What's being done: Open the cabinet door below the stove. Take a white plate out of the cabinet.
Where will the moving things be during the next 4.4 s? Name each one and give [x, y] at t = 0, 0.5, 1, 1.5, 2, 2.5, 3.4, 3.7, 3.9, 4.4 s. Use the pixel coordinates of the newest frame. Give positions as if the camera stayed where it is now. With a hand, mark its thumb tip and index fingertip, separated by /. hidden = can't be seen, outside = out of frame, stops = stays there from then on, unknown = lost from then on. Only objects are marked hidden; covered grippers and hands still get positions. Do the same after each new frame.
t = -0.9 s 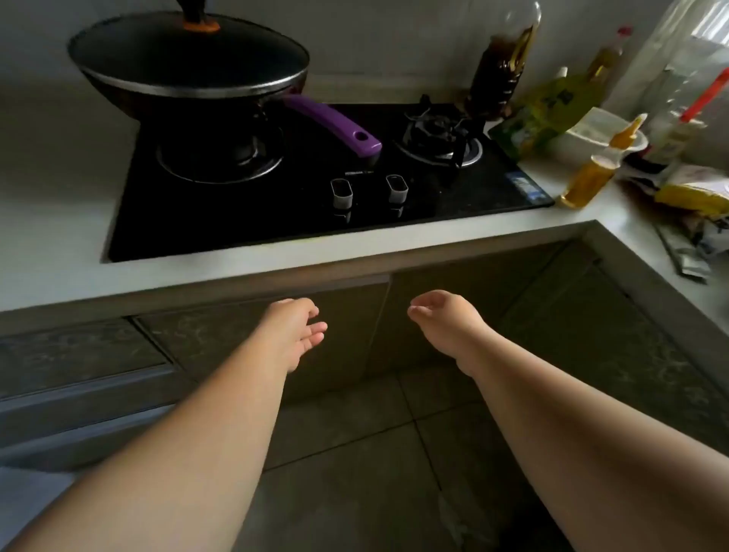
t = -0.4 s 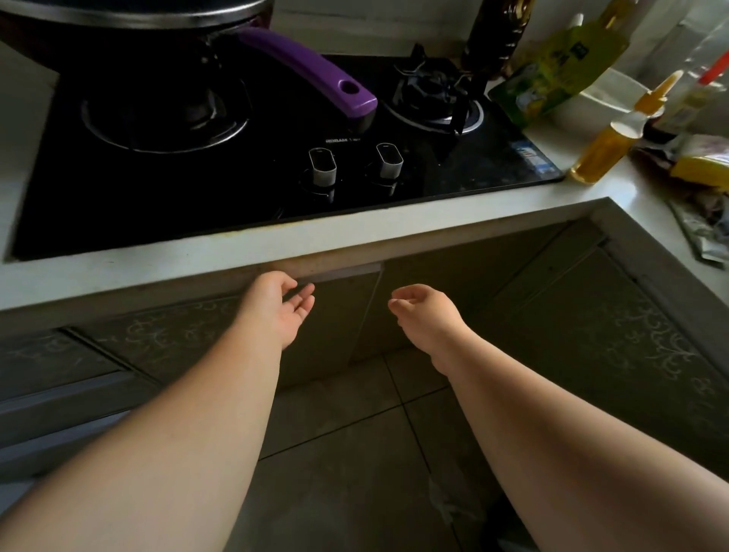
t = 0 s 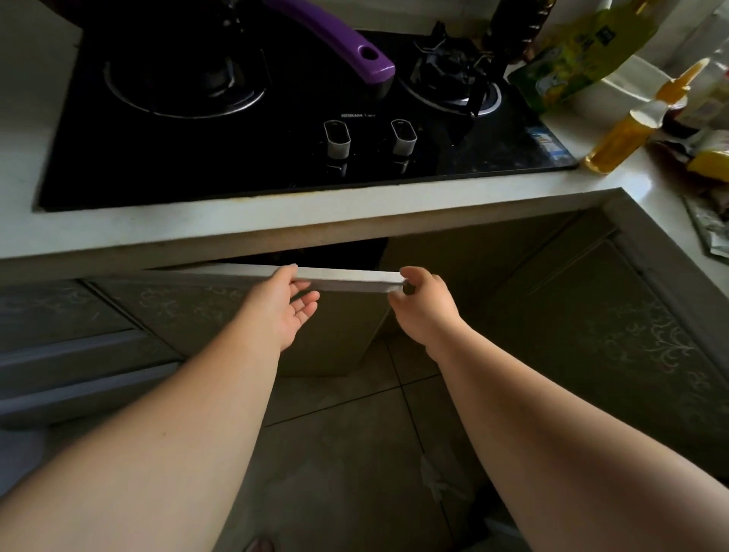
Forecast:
olive cabinet door: [279, 324] [243, 379] [199, 397] [156, 436] [67, 407] stops
white plate with dark rim: hidden [268, 321] [268, 321] [268, 321] [268, 321] [268, 321] [272, 319] [271, 322] [269, 326] [267, 355]
left hand: [300, 269]/[304, 273] [263, 377]/[256, 378] [135, 487]/[121, 452] outside [175, 365]/[178, 345] [220, 362]/[226, 354] [228, 371]/[231, 368] [229, 373]/[233, 369] [234, 364]/[231, 359] [216, 365]/[205, 357]
right hand: [394, 287]/[403, 262] [314, 445]/[337, 445] outside [124, 495]/[162, 481] [249, 368]/[258, 371] [286, 346]/[288, 336] [287, 338]/[290, 332] [286, 338]/[288, 333] [290, 340]/[291, 338] [314, 356]/[308, 350]

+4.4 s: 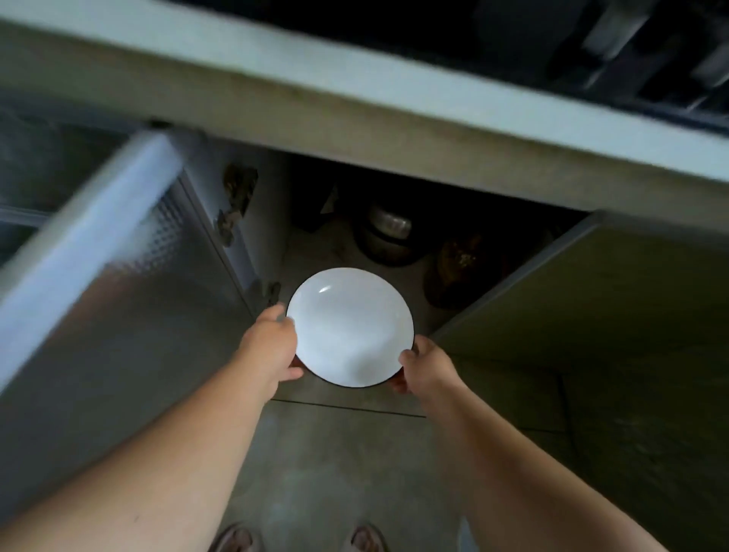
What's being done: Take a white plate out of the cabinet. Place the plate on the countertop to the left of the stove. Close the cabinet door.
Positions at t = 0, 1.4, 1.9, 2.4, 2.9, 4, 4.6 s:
olive cabinet door: [114, 324] [114, 324] [114, 324] [114, 324] [114, 324] [315, 341] [344, 299]
white plate with dark rim: [350, 327] outside outside outside stops
left hand: [290, 314]/[279, 300] outside outside outside unknown
right hand: [407, 352]/[399, 340] outside outside outside outside/[196, 42] [562, 509]/[541, 525] [575, 288]/[551, 290]

